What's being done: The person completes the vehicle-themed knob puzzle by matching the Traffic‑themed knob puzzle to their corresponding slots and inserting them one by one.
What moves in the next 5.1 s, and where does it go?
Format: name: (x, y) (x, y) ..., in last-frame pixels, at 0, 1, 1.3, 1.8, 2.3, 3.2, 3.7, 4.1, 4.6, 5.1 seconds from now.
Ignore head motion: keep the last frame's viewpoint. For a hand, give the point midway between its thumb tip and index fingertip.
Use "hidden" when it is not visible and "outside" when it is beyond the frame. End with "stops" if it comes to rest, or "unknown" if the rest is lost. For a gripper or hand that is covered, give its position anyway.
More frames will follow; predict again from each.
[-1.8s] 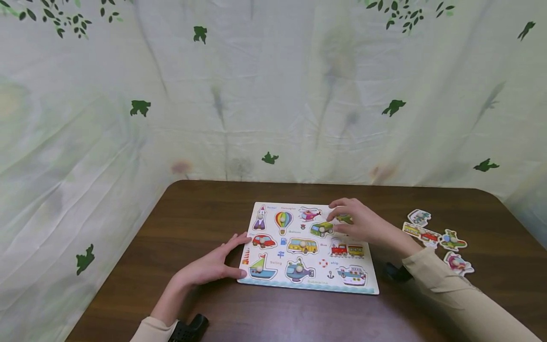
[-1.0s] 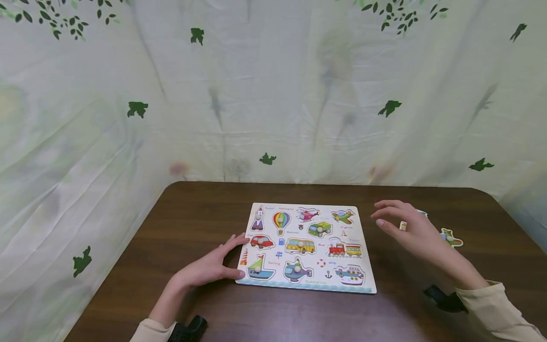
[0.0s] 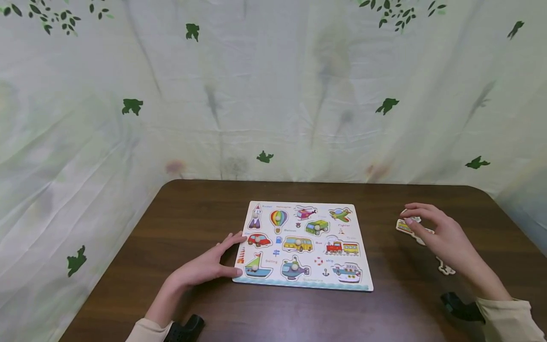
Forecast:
pink helicopter puzzle piece: (446, 265) (446, 265) (446, 265) (449, 261) (447, 260) (443, 253) (421, 249) (404, 250) (384, 240) (352, 225)
right hand: (394, 221) (414, 226) (428, 233) (437, 258) (436, 260) (434, 252) (412, 250) (395, 249) (375, 238) (344, 225)

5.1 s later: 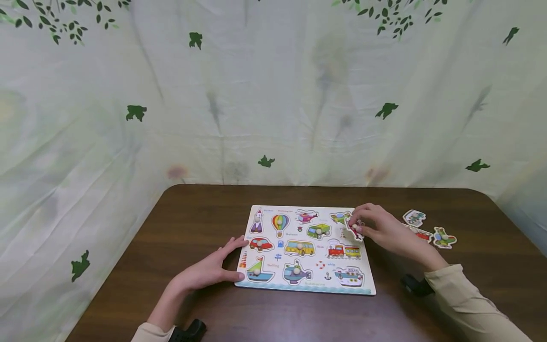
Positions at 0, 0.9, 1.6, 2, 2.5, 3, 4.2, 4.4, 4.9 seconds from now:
pink helicopter puzzle piece: (354, 228) (330, 221) (309, 217) stops
right hand: (345, 228) (321, 219) (305, 217) (301, 216) (300, 216) (299, 216) (300, 211) (306, 206) (319, 203)

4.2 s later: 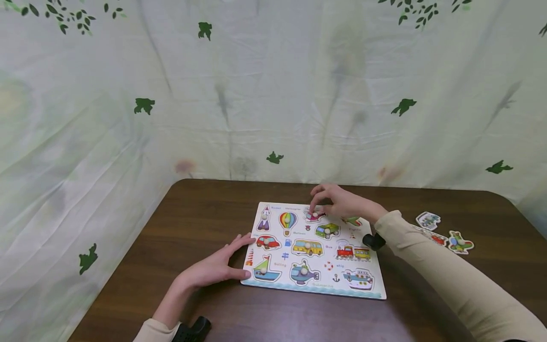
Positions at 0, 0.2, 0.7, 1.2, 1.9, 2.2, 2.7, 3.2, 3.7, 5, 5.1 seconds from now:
right hand: (308, 210) (315, 205) (329, 203) (352, 205) (381, 210) (392, 213) (404, 216) (410, 219) (419, 226) (416, 238) (416, 238)

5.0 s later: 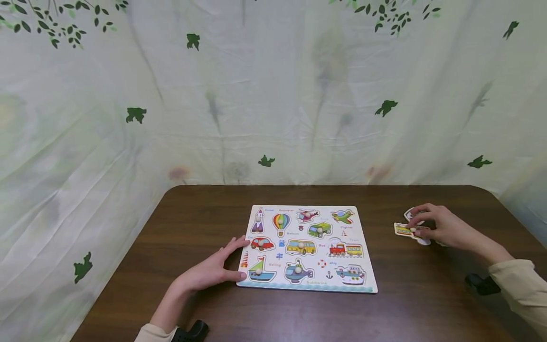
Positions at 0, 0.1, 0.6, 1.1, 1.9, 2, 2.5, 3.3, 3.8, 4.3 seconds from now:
red and yellow train puzzle piece: (413, 233) (413, 234) (402, 234) (388, 238) (374, 243) (372, 243) (360, 245) (350, 251) (347, 250) (345, 248)
right hand: (404, 233) (404, 232) (394, 235) (382, 238) (366, 245) (365, 245) (356, 245) (345, 251) (342, 249) (338, 249)

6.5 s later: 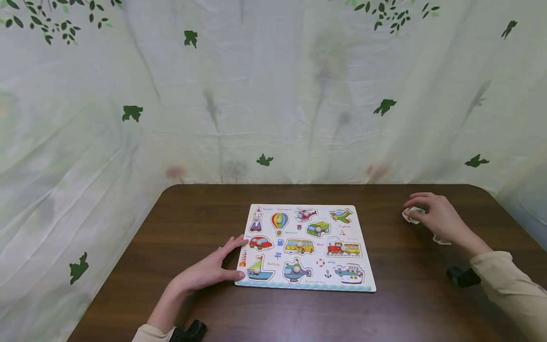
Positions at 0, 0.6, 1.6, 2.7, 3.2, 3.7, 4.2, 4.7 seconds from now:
white and blue ship puzzle piece: (413, 216) (413, 215) (405, 216) (382, 233) (376, 245) (371, 255) (367, 262) (364, 267)
right hand: (397, 211) (402, 211) (396, 215) (375, 233) (369, 246) (363, 256) (359, 262) (355, 267)

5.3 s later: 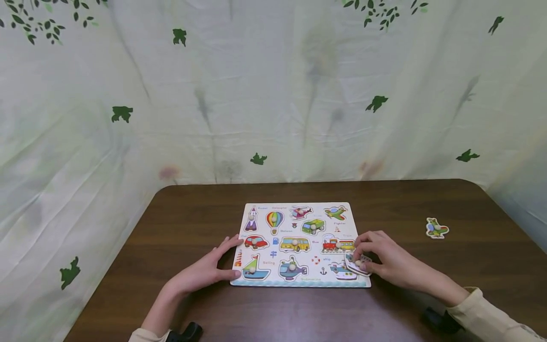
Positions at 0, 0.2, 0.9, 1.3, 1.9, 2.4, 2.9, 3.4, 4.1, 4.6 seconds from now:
white and blue ship puzzle piece: (357, 265) (356, 267) (344, 271) stops
green airplane puzzle piece: (436, 228) (436, 228) (436, 228) (436, 228) (436, 228) (436, 228) (436, 228) (436, 229) (432, 227) (416, 224)
right hand: (349, 266) (346, 267) (335, 272) (335, 273) (360, 252) (398, 233) (423, 225) (427, 227) (424, 227) (410, 224)

